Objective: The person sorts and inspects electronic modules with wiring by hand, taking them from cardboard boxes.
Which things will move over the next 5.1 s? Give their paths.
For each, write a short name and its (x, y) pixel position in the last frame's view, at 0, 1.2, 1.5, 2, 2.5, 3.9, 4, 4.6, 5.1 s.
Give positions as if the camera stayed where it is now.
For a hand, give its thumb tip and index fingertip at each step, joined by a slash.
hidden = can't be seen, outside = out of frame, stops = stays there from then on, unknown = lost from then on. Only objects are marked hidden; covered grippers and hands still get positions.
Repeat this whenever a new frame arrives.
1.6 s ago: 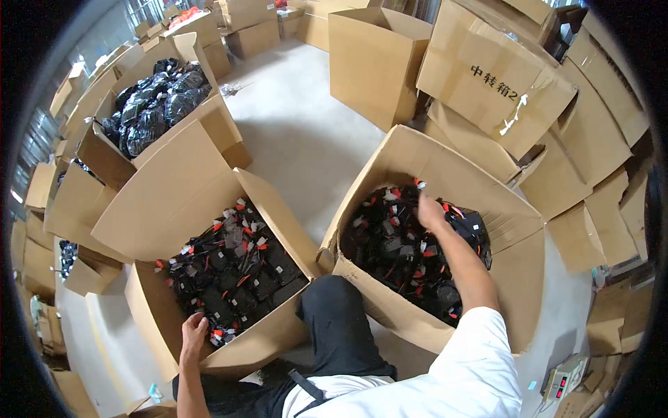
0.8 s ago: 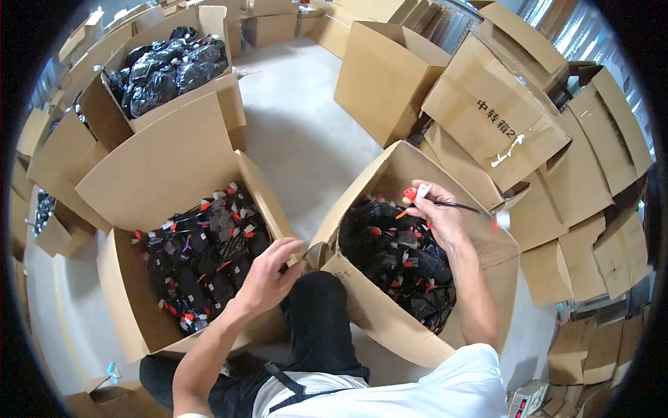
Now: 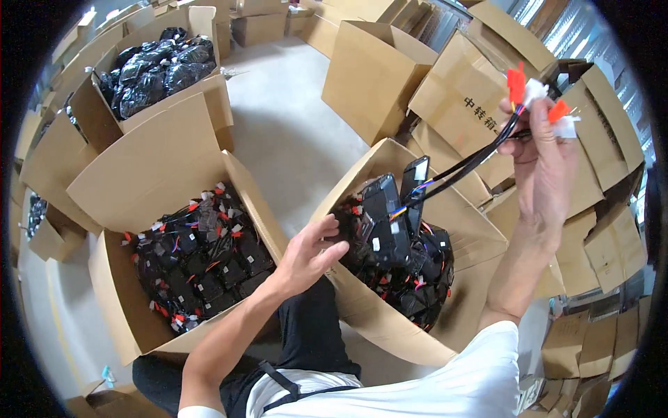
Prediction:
black wired module (first): (384, 222) (303, 241) (263, 288) (164, 315) (164, 293) (204, 294) (208, 293) (141, 292) (151, 218)
black wired module (second): (414, 195) hidden hidden (442, 277) (464, 251) (209, 290) (213, 288) (149, 285) (155, 215)
left hand: (341, 245)/(335, 219) (203, 262)/(230, 249) (252, 291)/(252, 269) (152, 318)/(146, 307) (151, 289)/(161, 281) (195, 310)/(194, 289) (204, 311)/(201, 290) (138, 307)/(130, 280) (166, 290)/(168, 293)
right hand: (537, 105)/(517, 93) (320, 267)/(315, 254) (311, 320)/(303, 306) (439, 287)/(439, 282) (476, 249)/(473, 252) (226, 298)/(235, 268) (233, 294)/(243, 267) (154, 316)/(152, 255) (162, 246)/(167, 243)

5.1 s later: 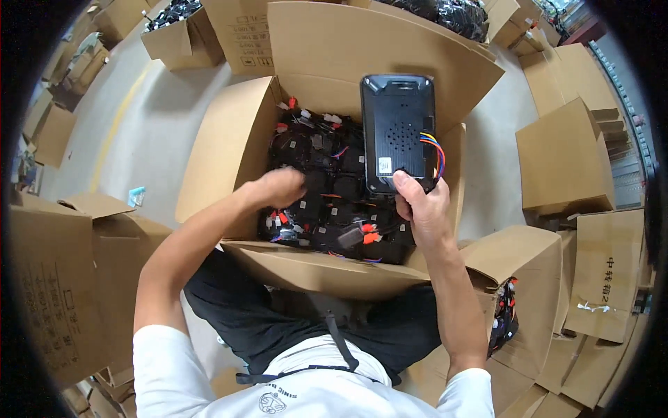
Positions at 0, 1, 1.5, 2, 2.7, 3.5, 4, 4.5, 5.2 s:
black wired module (first): (399, 136) (276, 187) (270, 189) hidden hidden hidden hidden hidden hidden
black wired module (second): (399, 134) (276, 185) (270, 188) (274, 187) (280, 186) stops
black wired module (third): hidden hidden hidden hidden (480, 291) (580, 334) (557, 291) (217, 127) (362, 201)
left hand: (297, 190)/(292, 192) (272, 214)/(285, 179) (274, 209)/(276, 181) (259, 214)/(267, 177) (306, 240)/(311, 221) (312, 234)/(312, 220) (484, 302)/(498, 252) (197, 158)/(221, 132) (338, 212)/(351, 198)
right hand: (393, 178)/(392, 176) (273, 202)/(269, 214) (329, 201)/(322, 197) (493, 212)/(496, 198) (473, 294)/(491, 281) (594, 338)/(592, 323) (573, 293)/(566, 273) (502, 315)/(501, 316) (575, 334)/(560, 346)

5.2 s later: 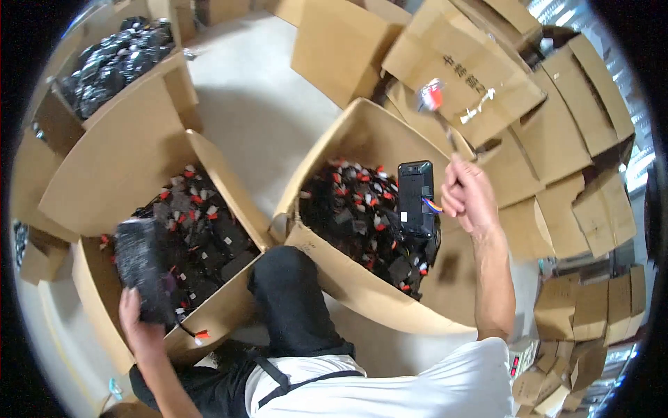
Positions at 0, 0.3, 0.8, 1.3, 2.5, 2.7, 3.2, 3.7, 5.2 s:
black wired module (third): (143, 270) (223, 248) (202, 280) (208, 299) (126, 204) (128, 205) (129, 210) (124, 211) (101, 261)
black wired module (fourth): (416, 199) (283, 222) (203, 210) (215, 304) (133, 195) (133, 199) (133, 206) (130, 206) (102, 263)
left hand: (132, 291)/(139, 274) (203, 258)/(213, 250) (187, 294)/(197, 279) (183, 313)/(180, 288) (195, 318)/(196, 313) (201, 327)/(203, 319) (199, 321)/(201, 312) (197, 325)/(198, 324) (96, 268)/(104, 251)
right hand: (456, 157)/(453, 184) (386, 29)/(366, 102) (247, 204)/(251, 205) (193, 276)/(208, 230) (128, 181)/(143, 164) (128, 183)/(144, 171) (128, 188)/(138, 177) (115, 186)/(134, 170) (111, 266)/(116, 245)

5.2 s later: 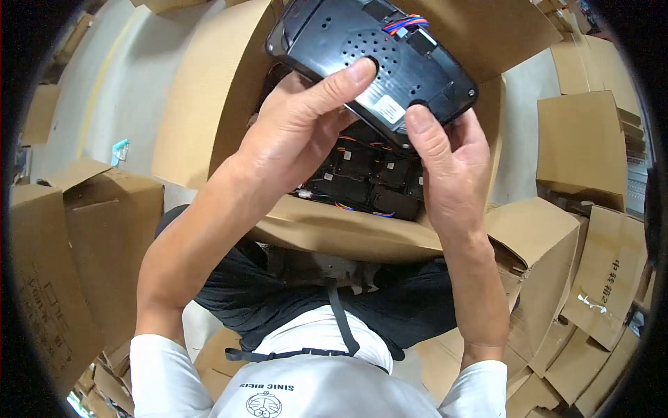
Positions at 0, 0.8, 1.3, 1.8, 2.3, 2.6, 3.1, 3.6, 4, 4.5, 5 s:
black wired module (third): (371, 65) (359, 174) (289, 169) (287, 184) stops
black wired module (fourth): (367, 69) (357, 168) (286, 172) (283, 186) hidden hidden hidden hidden hidden hidden hidden
pair of black wired modules: hidden hidden hidden hidden hidden hidden (491, 295) (507, 306) (564, 341) (534, 304) hidden
left hand: (364, 62)/(373, 55) (371, 69)/(361, 62) (330, 80)/(322, 64) (324, 112)/(319, 84) (325, 130)/(331, 101) (345, 162)/(350, 141) (372, 246)/(381, 213) (378, 247)/(384, 210) (410, 245)/(413, 217) (406, 249)/(410, 227) (439, 247)/(440, 226)
right hand: (414, 110)/(420, 84) (379, 194)/(386, 141) (306, 178)/(315, 184) (300, 187)/(308, 185) (303, 187)/(322, 183) (531, 261)/(525, 239) (481, 294)/(493, 299) (509, 314)/(511, 308) (572, 363)/(579, 332) (544, 313)/(537, 304) unknown

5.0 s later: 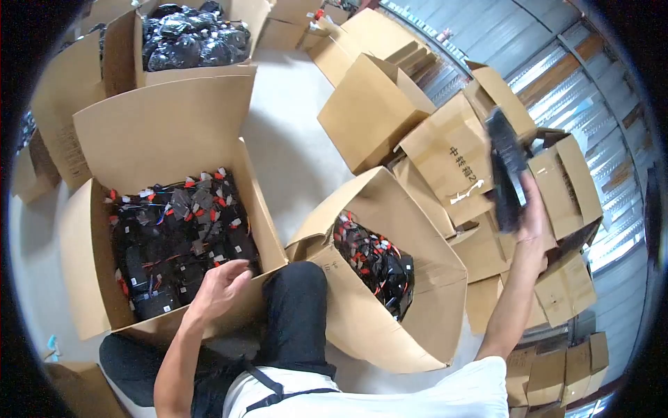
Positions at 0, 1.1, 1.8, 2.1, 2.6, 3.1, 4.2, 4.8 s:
pair of black wired modules: (506, 169) (236, 239) (256, 250) (252, 258) (228, 297) (137, 237) (182, 296) (197, 288)
left hand: (249, 275)/(248, 264) (240, 272)/(220, 236) (241, 260)/(234, 246) (213, 265)/(218, 245) (153, 300)/(188, 255) (89, 250)/(115, 232) (148, 213)/(169, 233) (154, 212)/(157, 214)
right hand: (523, 174)/(504, 172) (241, 242)/(245, 214) (262, 297)/(244, 255) (307, 259)/(316, 215) (276, 208)/(264, 176) (182, 172)/(187, 148) (182, 278)/(172, 254) (213, 276)/(221, 279)

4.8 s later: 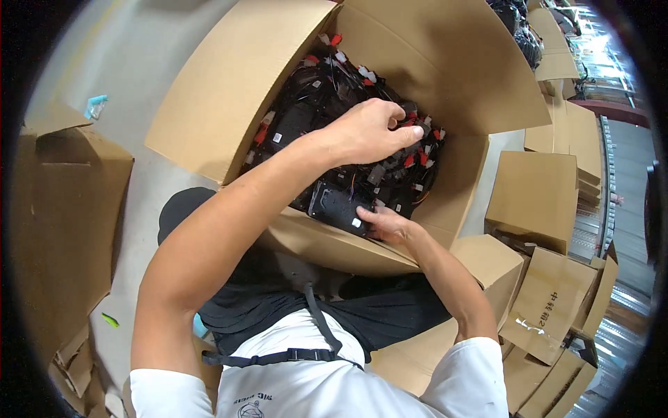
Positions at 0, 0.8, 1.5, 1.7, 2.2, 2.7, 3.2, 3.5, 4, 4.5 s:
black wired module (fifth): hidden hidden (422, 270) (418, 265) (515, 338) (519, 330) (462, 344) (493, 359) (501, 316) (576, 259)
black wired module (sixth): hidden hidden hidden hidden (514, 312) (510, 316) (516, 295) (518, 280) (499, 311) (584, 268)
black wired module (seventh): hidden hidden hidden hidden (498, 320) (471, 336) (458, 314) hidden hidden hidden
left hand: (418, 134)/(396, 125) (370, 176)/(362, 160) (349, 254)/(350, 226) (353, 256)/(355, 226) (355, 254)/(354, 226) (500, 326)/(525, 300) (525, 288)/(519, 281) (528, 269)/(520, 263) (517, 300)/(502, 292) (586, 283)/(586, 232)
right hand: (358, 207)/(352, 208) (445, 230)/(438, 211) (416, 273)/(417, 274) (413, 268)/(414, 267) (526, 340)/(523, 327) (536, 334)/(532, 319) (463, 346)/(465, 334) (505, 356)/(498, 346) (510, 316)/(513, 298) (593, 313)/(592, 259)

